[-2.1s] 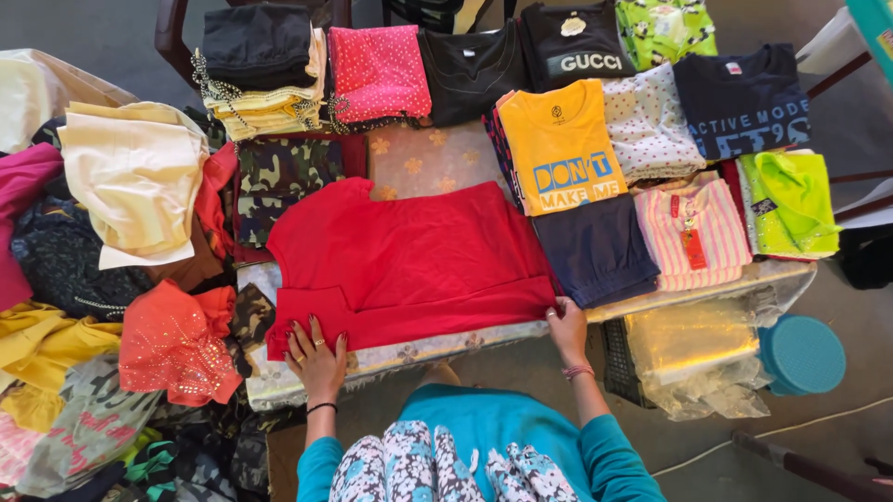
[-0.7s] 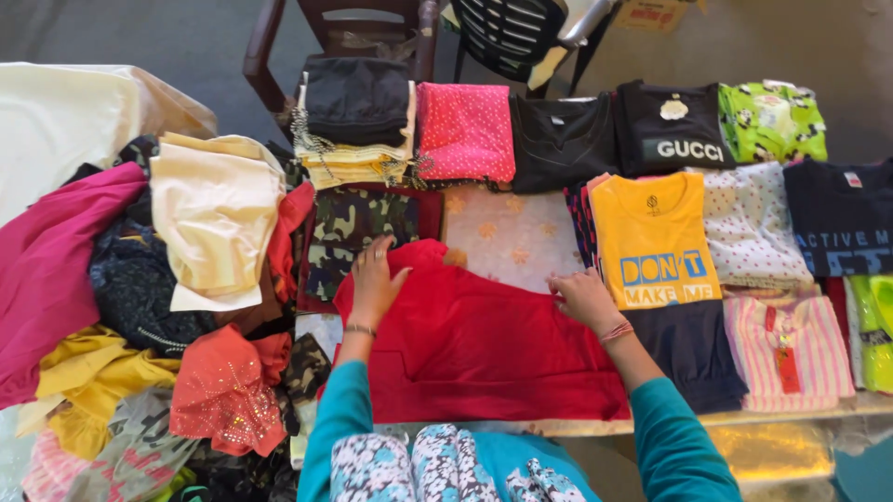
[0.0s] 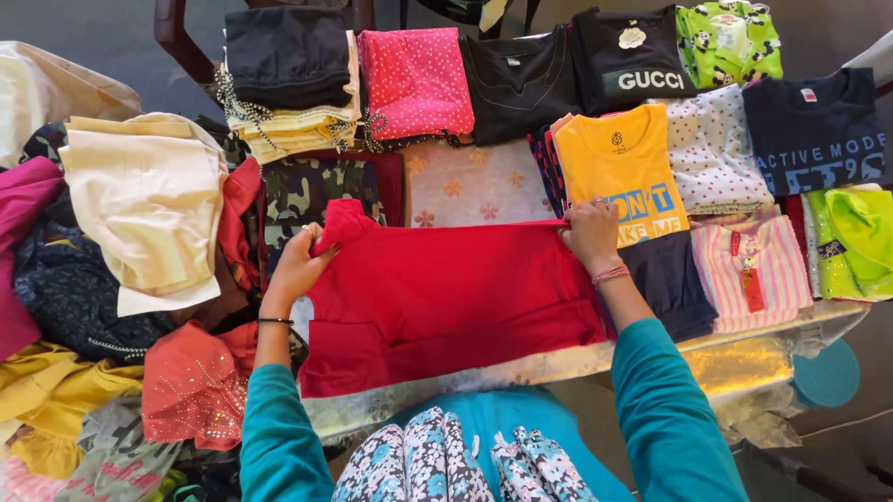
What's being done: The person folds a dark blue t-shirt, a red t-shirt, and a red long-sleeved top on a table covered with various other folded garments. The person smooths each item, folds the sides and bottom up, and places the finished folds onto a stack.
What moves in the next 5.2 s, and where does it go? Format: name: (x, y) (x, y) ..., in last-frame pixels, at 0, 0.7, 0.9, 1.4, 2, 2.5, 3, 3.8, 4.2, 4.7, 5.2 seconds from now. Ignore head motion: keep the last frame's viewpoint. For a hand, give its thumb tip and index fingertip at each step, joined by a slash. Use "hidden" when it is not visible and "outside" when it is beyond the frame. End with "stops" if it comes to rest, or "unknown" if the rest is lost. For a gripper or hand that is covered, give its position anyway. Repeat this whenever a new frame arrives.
red t-shirt with black print: (453, 300) (441, 315) (441, 317) (434, 332) (411, 324) (415, 310) (411, 315) (419, 340) (411, 343) stops
left hand: (337, 248)/(322, 248) (316, 367)/(308, 346) (317, 382)/(288, 377) (294, 399)/(274, 400) (552, 292)/(528, 280) (551, 245)/(540, 253) (553, 256)/(555, 248) (546, 354)/(549, 341) (531, 368)/(546, 354) (530, 373)/(546, 361) (531, 370)/(550, 355)
right hand: (562, 228)/(569, 220) (573, 320)/(582, 299) (572, 329)/(598, 313) (572, 335)/(577, 327) (548, 359)/(567, 342) (558, 373)/(559, 356) (565, 369)/(565, 362) (572, 357)/(581, 347) (543, 369)/(564, 355) (557, 370)/(562, 355) (566, 367)/(571, 357)

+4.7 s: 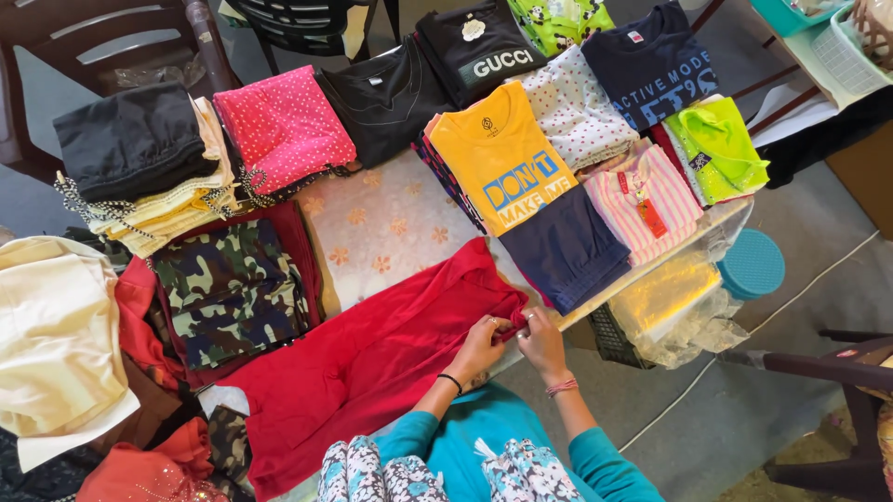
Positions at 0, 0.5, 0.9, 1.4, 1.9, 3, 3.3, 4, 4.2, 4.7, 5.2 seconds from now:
red t-shirt with black print: (374, 360) (377, 359) (381, 350) (381, 348) (383, 332) (382, 348) (380, 352) (395, 357) (397, 348) (396, 346) (398, 335)
left hand: (500, 341)/(510, 325) (499, 337)/(511, 318) (503, 339)/(518, 318) (476, 272)/(472, 240) (460, 217)/(464, 214) (505, 243)/(505, 241) (513, 295)/(516, 276) (394, 353)/(376, 329) (389, 347)/(366, 321) (389, 348)/(368, 325) (254, 377)/(228, 369)
right hand: (523, 329)/(522, 314) (527, 322)/(528, 312) (546, 304)/(524, 308) (524, 314)/(524, 323) (536, 318)/(540, 309) (490, 310)/(496, 283) (511, 294)/(509, 283) (479, 285)/(487, 263) (439, 308)/(437, 273) (466, 274)/(471, 240) (473, 269)/(475, 241)

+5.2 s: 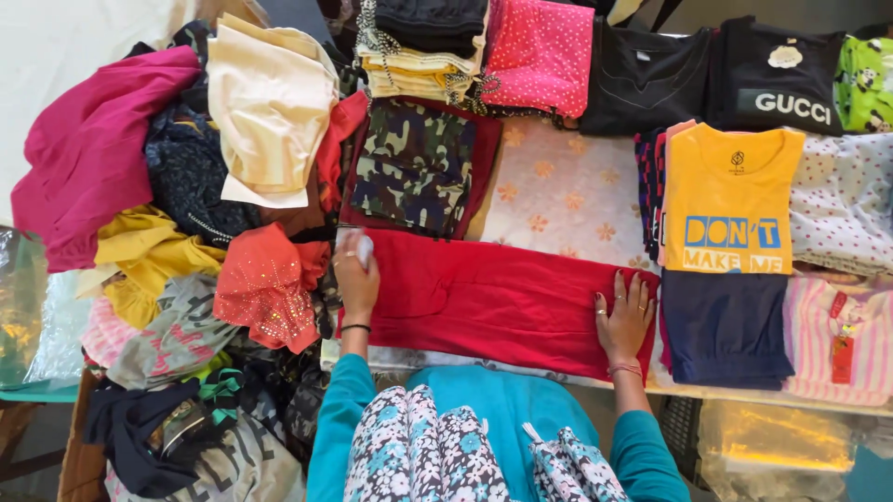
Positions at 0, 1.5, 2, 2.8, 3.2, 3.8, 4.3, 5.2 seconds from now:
red t-shirt with black print: (495, 303) (499, 304) (503, 305) (501, 297) (500, 299) (496, 301) (494, 307) (466, 300)
left hand: (369, 252)/(356, 232) (375, 279)/(374, 270) (380, 265)/(379, 260) (398, 279)/(391, 277) (388, 292)/(374, 278) (371, 259)/(367, 260) (383, 294)/(357, 276) (512, 297)/(523, 300)
right hand: (598, 295)/(619, 272) (600, 294)/(622, 275) (599, 293)/(622, 272) (599, 291)/(621, 270) (598, 292)/(620, 272) (596, 296)/(619, 276) (601, 308)/(630, 291) (591, 339)/(610, 328)

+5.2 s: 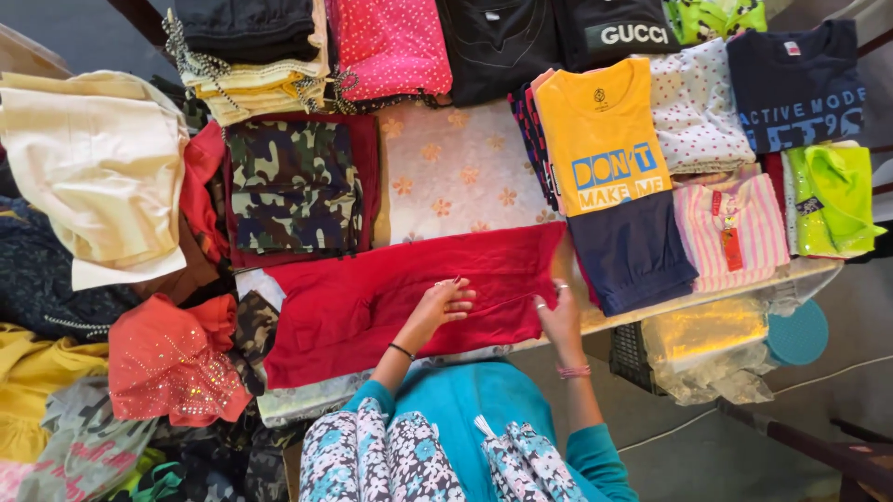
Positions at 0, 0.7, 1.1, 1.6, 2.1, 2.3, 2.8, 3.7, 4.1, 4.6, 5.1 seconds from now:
red t-shirt with black print: (412, 301) (385, 310) (395, 311) (407, 304) (460, 297) (461, 292) (473, 305) (479, 299) (471, 297) stops
left hand: (453, 283)/(465, 282) (448, 296)/(430, 274) (425, 306)/(410, 291) (414, 319)/(407, 309) (346, 338)/(319, 336) (353, 347)/(331, 348) (355, 329)/(338, 329) (378, 366)/(372, 367) (384, 359)/(358, 352) (407, 370)/(400, 359) (382, 375)/(376, 363)
right hand: (537, 296)/(550, 280) (474, 314)/(476, 287) (499, 264)/(513, 260) (515, 272)/(521, 261) (558, 276)/(572, 266) (550, 288)/(573, 271) (568, 296)/(588, 281) (499, 316)/(501, 289) (424, 339)/(409, 325) (423, 337)/(381, 303) (424, 328)/(411, 306)

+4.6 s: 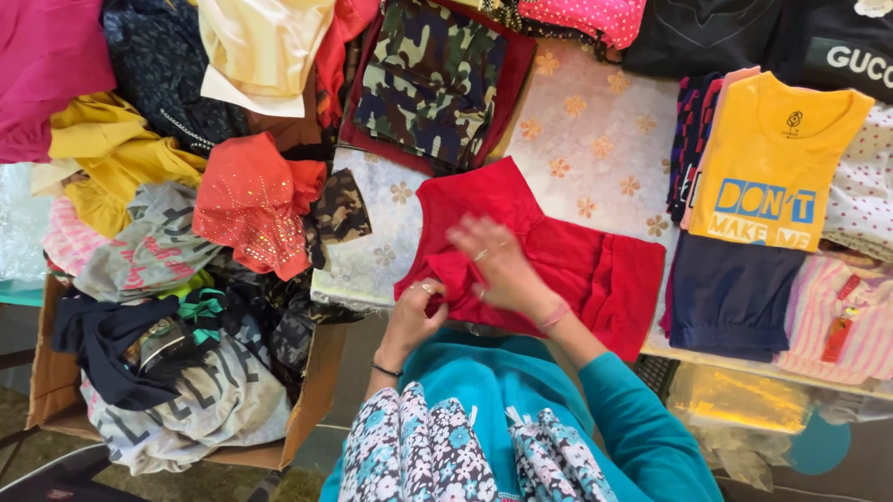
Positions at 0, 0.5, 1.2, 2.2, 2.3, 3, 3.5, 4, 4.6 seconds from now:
red t-shirt with black print: (537, 272) (539, 269) (536, 263) (542, 269) (540, 271) (534, 284) (528, 284) (522, 283) (533, 285)
left hand: (444, 306)/(443, 292) (418, 298)/(417, 285) (404, 288)/(396, 283) (468, 303)/(463, 261) (476, 298)/(473, 257) (433, 265)/(426, 254) (486, 268)/(478, 226) stops
right hand: (475, 284)/(454, 233) (480, 276)/(478, 249) (470, 246)/(477, 234) (516, 203)/(545, 183) (512, 199)/(543, 178) (468, 303)/(469, 279) (567, 283)/(605, 257) (634, 311)/(661, 309) (656, 311)/(664, 286)

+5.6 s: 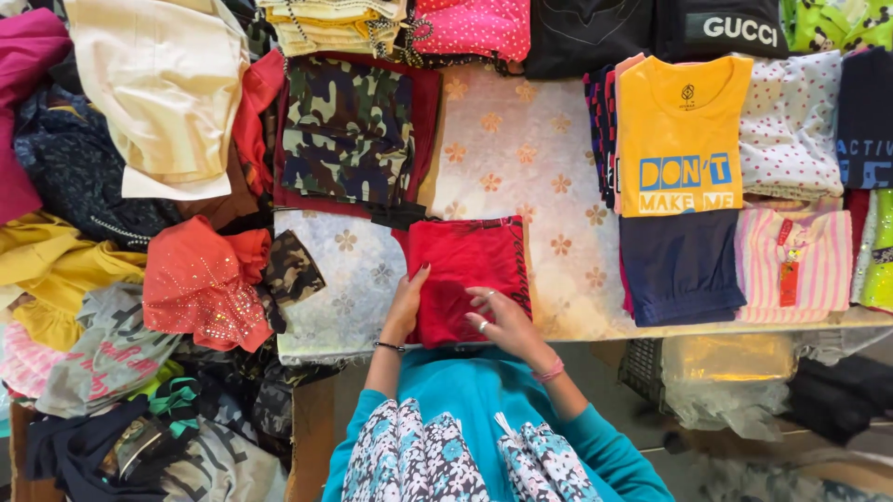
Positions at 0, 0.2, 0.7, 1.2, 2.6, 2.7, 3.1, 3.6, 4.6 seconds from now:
red t-shirt with black print: (469, 280) (470, 277) (473, 274) (476, 269) (551, 217) (546, 213) (519, 221) (511, 224) (511, 223)
left hand: (426, 266)/(436, 266) (418, 251)/(421, 254) (419, 242)/(409, 242) (432, 321)/(422, 326) (482, 238)/(485, 217) (478, 249)/(489, 235) (433, 280)/(432, 270) (457, 273)/(441, 266) (454, 272)/(441, 263)
right hand: (469, 320)/(469, 290) (479, 316)/(479, 294) (443, 356)/(424, 327) (452, 243)/(450, 223) (634, 227)/(635, 207) (636, 241)/(636, 233) (582, 296)/(584, 282) (569, 279)/(570, 280) (562, 274)/(573, 270)

